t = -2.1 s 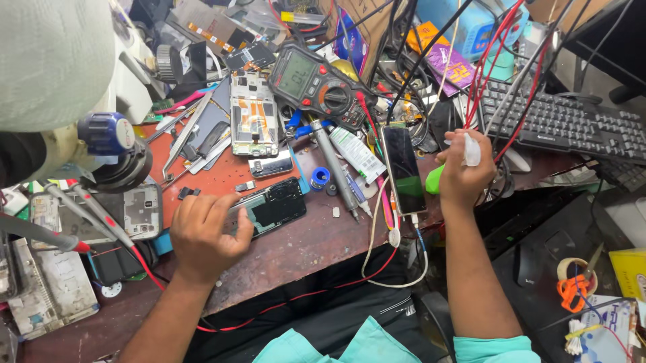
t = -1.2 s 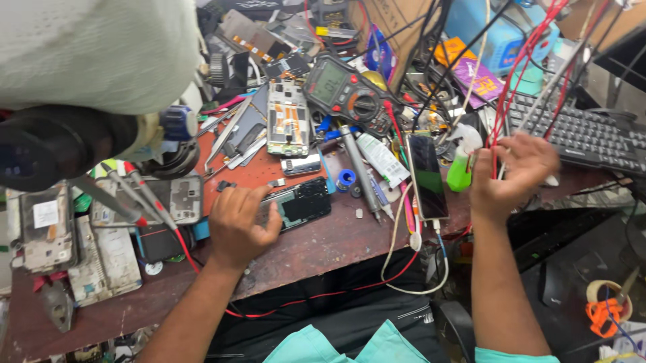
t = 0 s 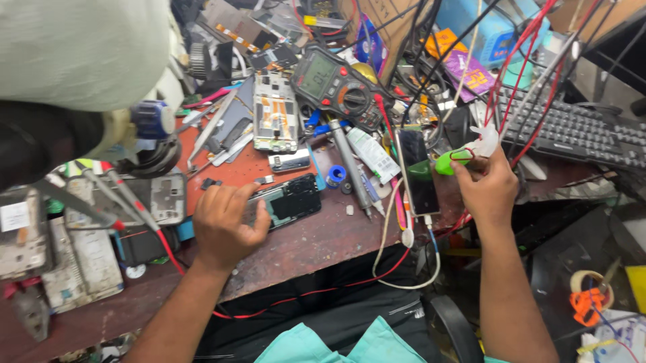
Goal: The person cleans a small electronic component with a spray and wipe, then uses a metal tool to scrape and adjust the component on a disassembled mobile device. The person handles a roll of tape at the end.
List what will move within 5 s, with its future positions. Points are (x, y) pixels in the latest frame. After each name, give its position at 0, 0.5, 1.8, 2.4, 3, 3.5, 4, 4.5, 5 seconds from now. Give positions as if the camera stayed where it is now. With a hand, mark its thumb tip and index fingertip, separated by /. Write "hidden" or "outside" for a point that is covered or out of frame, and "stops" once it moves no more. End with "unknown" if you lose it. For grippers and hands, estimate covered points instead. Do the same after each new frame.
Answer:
left hand: (260, 203)/(254, 187) (266, 202)/(251, 196) (268, 214)/(254, 211) (267, 212)/(252, 212) (266, 215)/(253, 213) (264, 212)/(249, 211) (263, 209)/(249, 207) (264, 208)/(252, 205) (263, 208)/(254, 204)
right hand: (456, 164)/(476, 145) (485, 174)/(504, 156) (288, 202)/(293, 194) (284, 201)/(290, 193) (287, 203)/(287, 195) (283, 196)/(284, 189) (301, 175)/(301, 181) (340, 171)/(330, 196) (284, 190)/(287, 182)

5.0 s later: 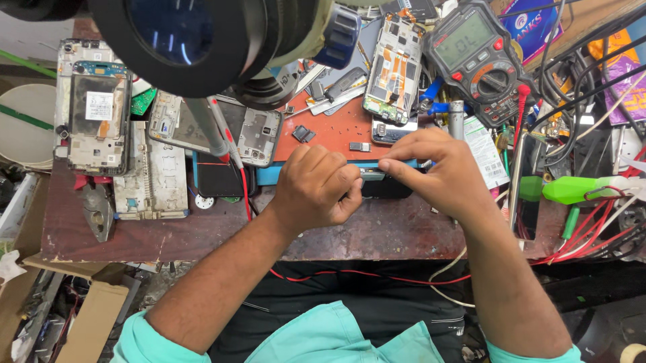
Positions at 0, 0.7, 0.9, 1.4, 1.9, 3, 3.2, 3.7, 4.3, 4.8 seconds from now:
left hand: (356, 179)/(352, 172) (354, 169)/(354, 158) (358, 171)/(356, 162) (376, 200)/(379, 189) (377, 201)/(376, 198) (373, 203)/(372, 199) (370, 204)/(361, 199) (380, 201)/(375, 197) (382, 208)/(373, 203) (379, 212)/(371, 211)
right hand: (385, 165)/(388, 157) (423, 170)/(414, 182) (401, 192)/(393, 225) (388, 192)/(390, 220) (393, 190)/(388, 209) (396, 201)/(392, 212) (397, 200)/(394, 213) (388, 203)/(382, 205) stops

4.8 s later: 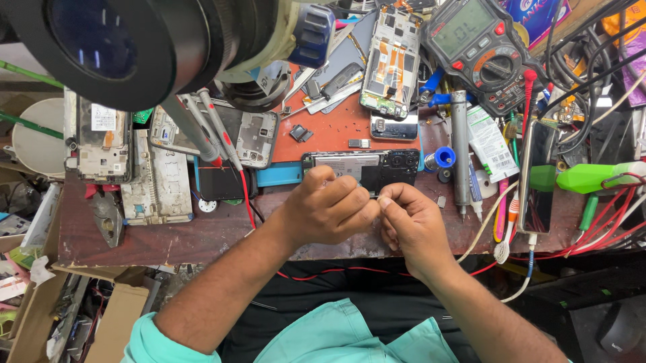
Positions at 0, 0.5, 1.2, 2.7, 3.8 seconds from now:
left hand: (374, 207)/(367, 205) (374, 200)/(374, 193) (370, 198)/(366, 194) (362, 238)/(371, 212) (359, 224)/(361, 218)
right hand: (385, 201)/(382, 204) (390, 196)/(400, 191) (394, 199)/(391, 190) (387, 234)/(382, 218) (406, 246)/(405, 233)

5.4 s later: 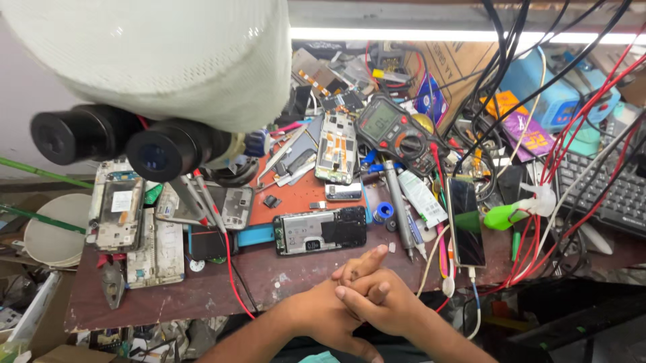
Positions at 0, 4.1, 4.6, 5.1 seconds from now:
white wipe: hidden outside (385, 293) (323, 287)
right hand: (343, 293)/(350, 302) outside (394, 271)/(388, 261) (413, 237)/(406, 235)

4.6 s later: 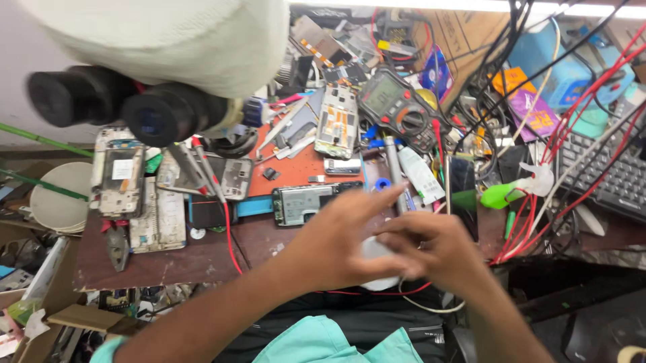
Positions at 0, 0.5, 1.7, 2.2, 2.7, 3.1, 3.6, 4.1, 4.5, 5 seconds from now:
white wipe: (378, 262) (320, 256) (303, 229) (293, 234) (295, 236) (299, 238) (306, 236) (307, 235) (311, 213) (321, 175)
left hand: (400, 269)/(400, 188) (312, 241)/(327, 252) (289, 215)/(303, 217) (281, 221)/(293, 221) (282, 224)/(299, 226) (288, 226)/(304, 227) (296, 228)/(312, 228) (298, 226)/(313, 226) (300, 202)/(317, 204) (298, 156)/(320, 157)
right hand: (387, 243)/(383, 234) (408, 212)/(402, 210) (302, 119)/(302, 115) (286, 132)/(282, 126) (443, 162)/(452, 152) (436, 200)/(448, 184) (380, 154)/(382, 149) (379, 133)/(385, 133) (379, 150)/(390, 149) (393, 146)/(406, 144)

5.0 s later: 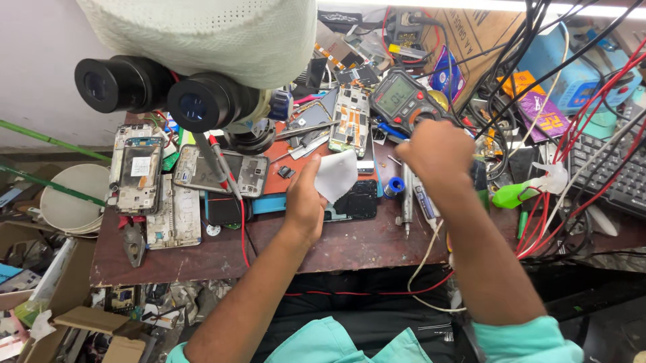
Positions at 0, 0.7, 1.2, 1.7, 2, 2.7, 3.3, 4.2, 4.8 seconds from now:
white wipe: (336, 174) (316, 203) (320, 208) (339, 229) (352, 226) (351, 234) (366, 238) (368, 242) (361, 240)
slim metal tool: hidden (366, 211) (364, 221) (373, 223) (379, 227) (381, 238) (384, 247) (388, 251) (376, 275)
left hand: (314, 156)/(335, 157) (319, 196)/(327, 196) (324, 195)/(332, 199) (315, 184)/(308, 175) (356, 228)/(355, 209) (362, 235)/(357, 221) (369, 242)/(362, 231) (369, 244)/(363, 235) (366, 244)/(368, 235)
right hand: (408, 147)/(421, 146) (382, 225)/(374, 226) (381, 228)/(371, 236) (390, 230)/(381, 237) (398, 233)/(389, 239) (393, 252)/(380, 235) (383, 259)/(391, 250) (381, 256)/(386, 249) (374, 262)/(378, 247)

